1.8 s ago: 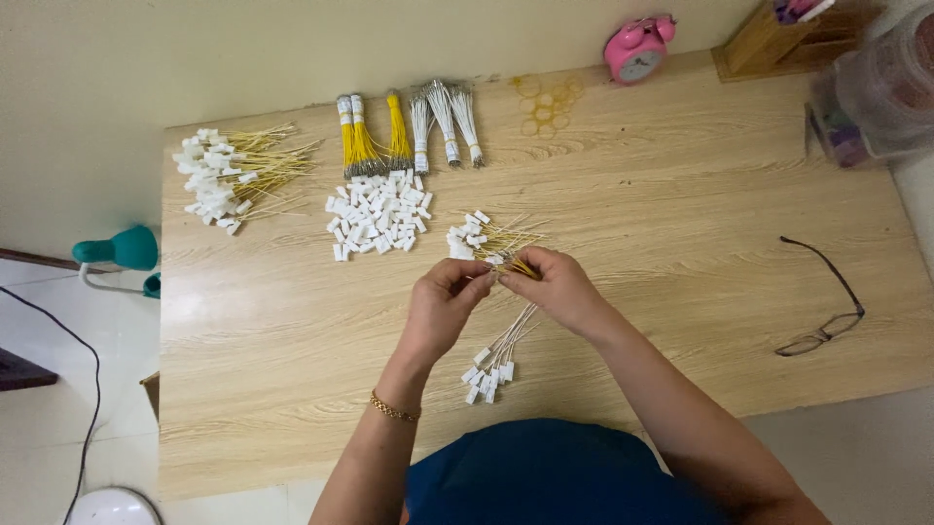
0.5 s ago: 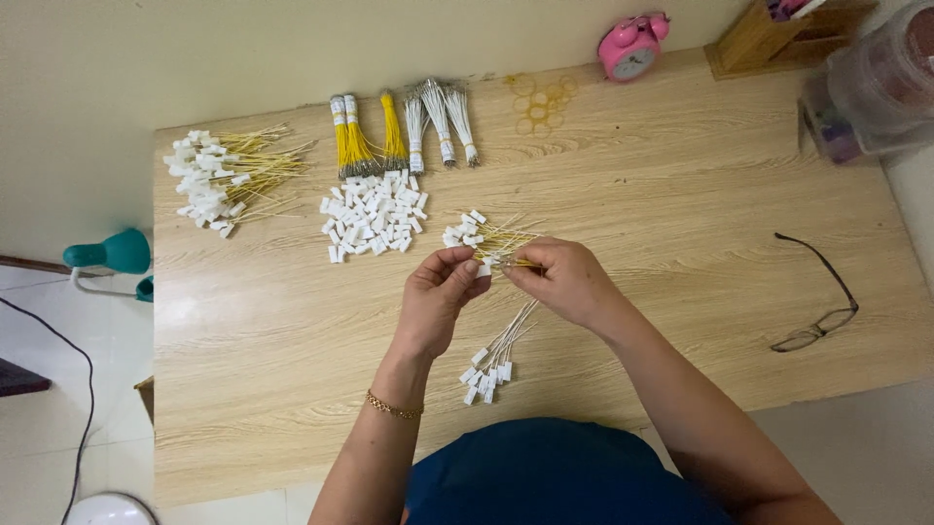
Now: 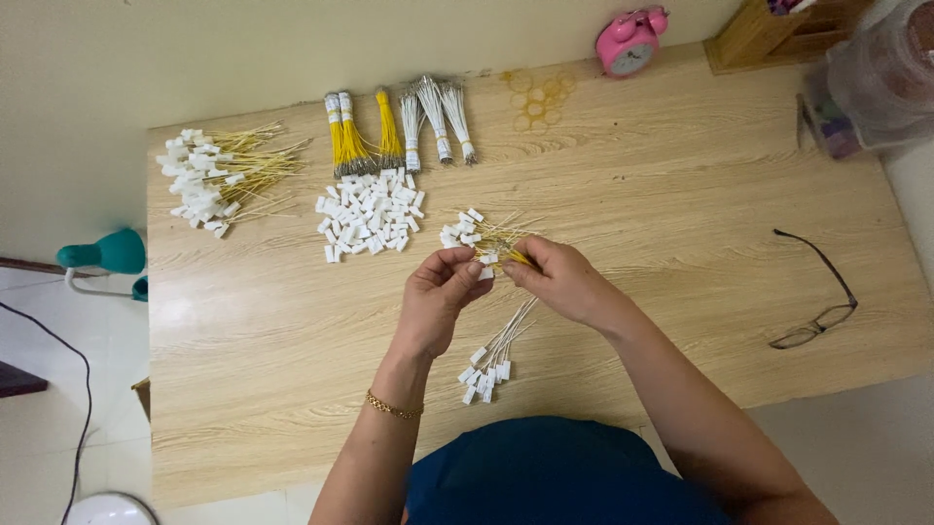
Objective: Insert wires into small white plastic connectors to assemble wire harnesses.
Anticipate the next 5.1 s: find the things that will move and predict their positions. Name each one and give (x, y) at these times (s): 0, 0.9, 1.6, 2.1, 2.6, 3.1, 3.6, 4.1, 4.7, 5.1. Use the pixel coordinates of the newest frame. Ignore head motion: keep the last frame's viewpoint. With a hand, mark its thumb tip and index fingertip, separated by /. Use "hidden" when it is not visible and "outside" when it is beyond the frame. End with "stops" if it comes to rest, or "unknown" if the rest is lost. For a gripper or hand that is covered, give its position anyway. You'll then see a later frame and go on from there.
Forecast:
bunch of yellow wires: (518, 258) (583, 219) (526, 263) (523, 271) (526, 261) (531, 253) (539, 255) (536, 258) (537, 256) (527, 263)
white connector with wire: (486, 273) (469, 281) hidden hidden hidden hidden hidden hidden hidden hidden
left hand: (475, 267)/(475, 256) (466, 264)/(462, 261) (474, 330)/(471, 322) (490, 271)/(496, 274) (492, 268)/(496, 269) (494, 268)/(494, 262) (487, 264)/(492, 258) (495, 267)/(500, 266) (490, 264)/(497, 269) (478, 258)/(495, 268)
right hand: (507, 267)/(510, 265) (570, 220)/(562, 211) (522, 271)/(521, 272) (509, 278)/(513, 276) (510, 269)/(510, 270) (517, 262)/(517, 267) (515, 266)/(516, 268) (513, 268)/(520, 270) (514, 267)/(514, 269) (512, 274)/(517, 268)

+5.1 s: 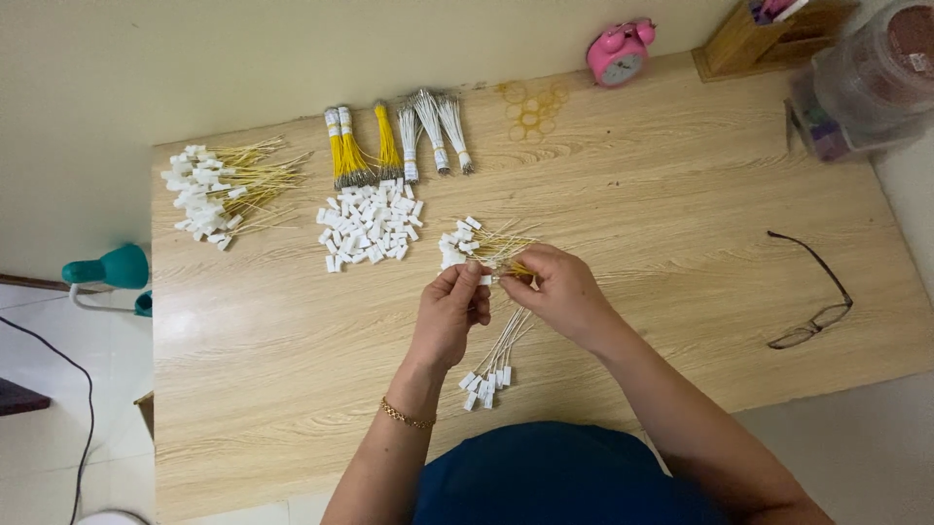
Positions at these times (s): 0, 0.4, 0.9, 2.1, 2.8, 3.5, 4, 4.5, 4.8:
bunch of yellow wires: (520, 270) (521, 265) (508, 270) (534, 268) (521, 279) (523, 283) (516, 288) (517, 287) (511, 280)
white connector with wire: hidden hidden hidden hidden (473, 343) (473, 291) (476, 289) (477, 285) (485, 284)
left hand: (472, 266)/(489, 276) (470, 266)/(485, 271) (480, 269)/(488, 278) (480, 378)/(477, 346) (470, 348)/(467, 340) (447, 276)/(479, 285) (450, 271)/(476, 290) (453, 264)/(474, 291) (463, 262)/(479, 292)
right hand: (505, 281)/(510, 274) (506, 276)/(518, 277) (501, 281)/(513, 283) (527, 274)/(533, 291) (506, 290)/(509, 292) (500, 299)/(506, 292) (498, 300)/(510, 294) (503, 294)/(512, 285) (499, 287)/(506, 278)

